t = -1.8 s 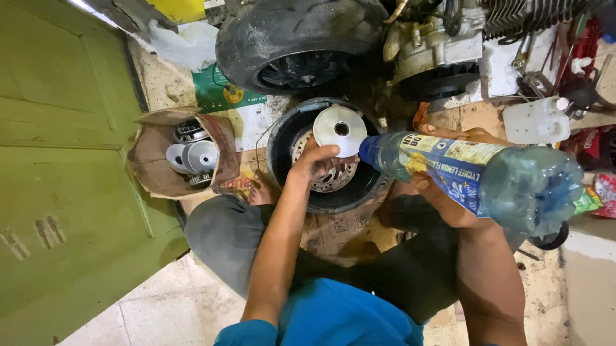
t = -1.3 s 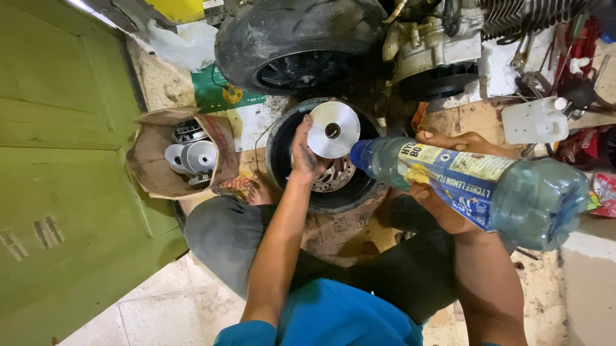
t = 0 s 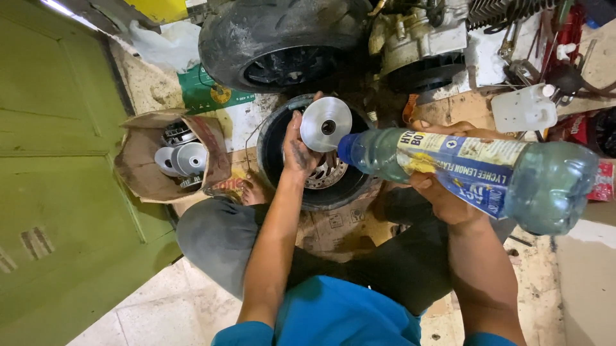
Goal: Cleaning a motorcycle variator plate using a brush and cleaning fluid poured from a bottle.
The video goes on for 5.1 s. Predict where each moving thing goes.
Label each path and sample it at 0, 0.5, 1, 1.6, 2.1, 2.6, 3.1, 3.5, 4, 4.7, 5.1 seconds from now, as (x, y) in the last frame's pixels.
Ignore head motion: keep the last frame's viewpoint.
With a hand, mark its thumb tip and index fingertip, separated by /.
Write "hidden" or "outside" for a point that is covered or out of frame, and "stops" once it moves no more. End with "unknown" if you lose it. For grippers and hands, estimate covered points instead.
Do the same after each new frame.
round metal variator plate: (326, 125) (310, 122) (310, 120) (300, 125) (298, 102) (297, 99) (300, 110) (301, 113) (324, 119) (321, 127) (306, 131)
large plastic bottle with dark blue cap: (470, 173) (479, 165) (520, 81) (569, 72) (477, 133) (458, 139) (461, 140) (469, 132) stops
left hand: (296, 113)/(320, 95) (275, 111)/(305, 109) (274, 112)/(315, 105) (280, 111)/(299, 103) (293, 109)/(277, 96) (287, 106)/(286, 94) (297, 121)/(292, 96) (278, 111)/(290, 93) (316, 104)/(310, 91) (299, 112)/(313, 105) (295, 121)/(306, 114)
right hand: (438, 174)/(452, 140) (472, 164)/(470, 123) (558, 75)/(531, 64) (583, 60)/(579, 48) (474, 147)/(485, 132) (471, 150)/(469, 138) (468, 139)/(478, 121) (509, 98)/(522, 104) (340, 134)/(352, 107) (335, 152)/(335, 143) (442, 105)/(445, 101)

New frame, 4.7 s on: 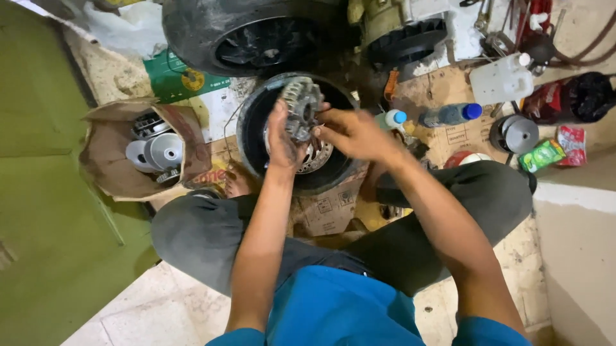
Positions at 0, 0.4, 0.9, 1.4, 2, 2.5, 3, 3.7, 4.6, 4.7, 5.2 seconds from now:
round metal variator plate: (301, 109) (286, 114) (280, 102) (265, 81) (279, 99) (294, 106) (301, 111) (305, 112) (285, 111) stops
paintbrush with yellow and orange handle: (355, 102) (355, 102) (355, 102) (355, 102) (389, 63) (330, 103) (333, 121) (342, 119) (374, 124) (393, 113) (387, 106)
left hand: (277, 94)/(291, 86) (272, 104)/(284, 95) (257, 87)/(270, 85) (229, 57)/(261, 51) (241, 84)/(274, 65) (259, 91)/(283, 70) (267, 95)/(289, 77) (283, 101)/(299, 78) (247, 101)/(279, 71) (246, 102)/(280, 71) (251, 104)/(283, 69)
right hand: (319, 135)/(318, 126) (428, 78)/(430, 74) (359, 111)/(364, 113) (355, 107)/(361, 111) (381, 70)/(386, 62) (328, 110)/(327, 101) (310, 125)/(311, 116) (315, 120)/(319, 114) (357, 128)/(353, 117) (366, 114)/(365, 98) (366, 104)/(371, 93)

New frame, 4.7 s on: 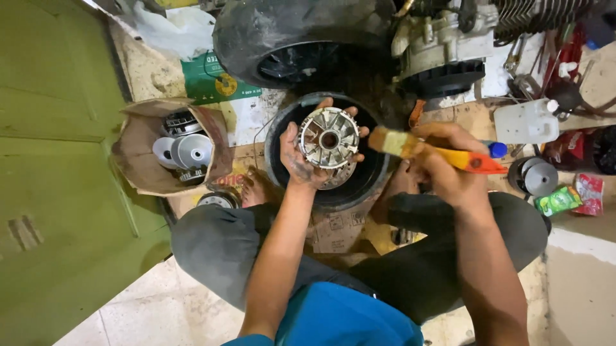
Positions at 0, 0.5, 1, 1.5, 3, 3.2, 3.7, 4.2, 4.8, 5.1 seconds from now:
paintbrush with yellow and orange handle: (435, 152) (429, 144) (387, 159) (381, 161) (418, 153) (404, 161) (388, 155) (375, 166) (376, 155) (373, 155)
left hand: (290, 124)/(329, 97) (295, 126)/(332, 96) (301, 129)/(338, 100) (317, 136)/(338, 106) (292, 148)/(326, 110) (297, 149)/(327, 108) (312, 139)/(336, 100) (310, 125)/(330, 97) (310, 130)/(327, 99) (310, 130)/(329, 103)
right hand: (413, 152)/(414, 137) (415, 142)/(421, 132) (378, 156)/(380, 153) (366, 159)/(371, 154) (402, 155)/(404, 141) (385, 166)/(392, 152) (370, 153)/(372, 142) (360, 162)/(358, 150) (360, 157)/(362, 143) (362, 154)/(358, 140)

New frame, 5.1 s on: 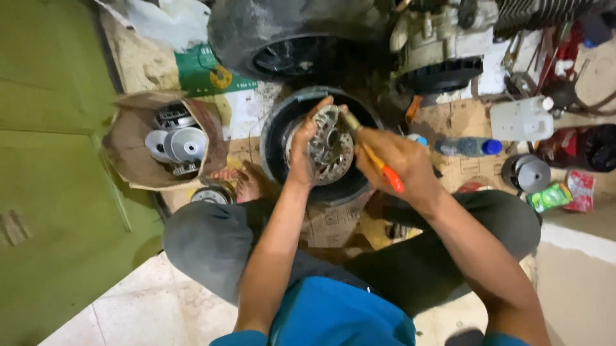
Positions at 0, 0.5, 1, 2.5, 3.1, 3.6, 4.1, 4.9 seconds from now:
round metal variator plate: (327, 135) (329, 133) (313, 128) (302, 125) (303, 123) (306, 125) (292, 128) (297, 130)
paintbrush with yellow and orange handle: (372, 153) (370, 156) (403, 138) hidden hidden hidden (330, 147) (322, 167)
left hand: (308, 126)/(327, 98) (313, 121)/(327, 95) (279, 124)/(313, 90) (272, 113)/(291, 88) (270, 113)/(296, 85) (283, 114)/(298, 89) (278, 109)/(280, 103) (273, 108)/(290, 109)
right hand: (360, 151)/(356, 137) (352, 154)/(355, 144) (389, 141)/(387, 126) (358, 134)/(361, 139) (358, 141)/(360, 147) (363, 140)/(366, 143) (338, 165)/(330, 146) (432, 144)/(429, 148)

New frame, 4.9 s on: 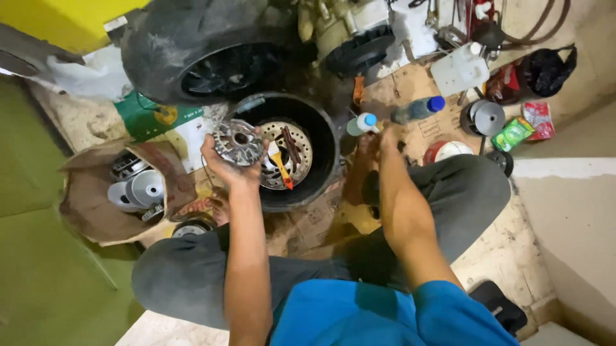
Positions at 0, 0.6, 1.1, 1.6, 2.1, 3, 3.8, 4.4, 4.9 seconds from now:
round metal variator plate: (238, 143) (255, 139) (254, 129) (257, 129) (266, 128) (263, 126) (270, 130) (250, 134) (256, 129)
paintbrush with yellow and orange handle: (279, 163) (279, 163) (279, 163) (279, 163) (279, 163) (279, 163) (279, 163) (279, 163) (292, 174)
small pale bottle with light blue cap: (361, 124) (361, 124) (327, 94) (340, 104) (283, 123) (283, 151) (307, 118) (354, 115) (331, 115)
left hand: (204, 130)/(226, 125) (224, 127)/(243, 114) (219, 122)/(245, 100) (222, 122)/(244, 101) (234, 118)/(255, 103) (229, 123)/(250, 97) (235, 124)/(261, 102) (216, 132)/(234, 108) (221, 123)/(242, 103)
right hand: (387, 119)/(386, 123) (357, 120)/(365, 121) (335, 105)/(338, 98) (360, 119)/(350, 98) (338, 111)/(333, 92) (353, 113)/(354, 114) (360, 126)/(346, 99) (351, 126)/(366, 115) (279, 148)/(273, 140)

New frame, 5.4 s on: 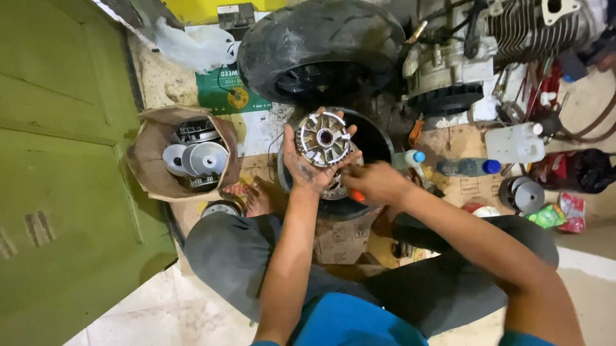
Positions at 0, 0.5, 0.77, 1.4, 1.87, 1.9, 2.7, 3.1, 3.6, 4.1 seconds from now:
round metal variator plate: (323, 138) (352, 156) stops
paintbrush with yellow and orange handle: (350, 187) (372, 160) (376, 166) (381, 171) (380, 171) (378, 168) (374, 168) (378, 164) (374, 171) (363, 176)
left hand: (286, 123)/(321, 107) (333, 127)/(356, 128) (330, 145)/(353, 128) (331, 139)/(353, 129) (330, 132)/(352, 130) (331, 129)/(353, 131) (333, 147)/(350, 129) (330, 145)/(353, 129) (336, 133)/(351, 131) (330, 149)/(351, 129)
right hand: (349, 195)/(343, 182) (365, 165)/(363, 153) (371, 174)/(371, 162) (375, 168)/(374, 160) (372, 173)/(371, 166) (376, 168)/(374, 161) (372, 168)/(371, 160) (376, 169)/(373, 161) (372, 167)/(373, 162) (359, 178)/(362, 169)

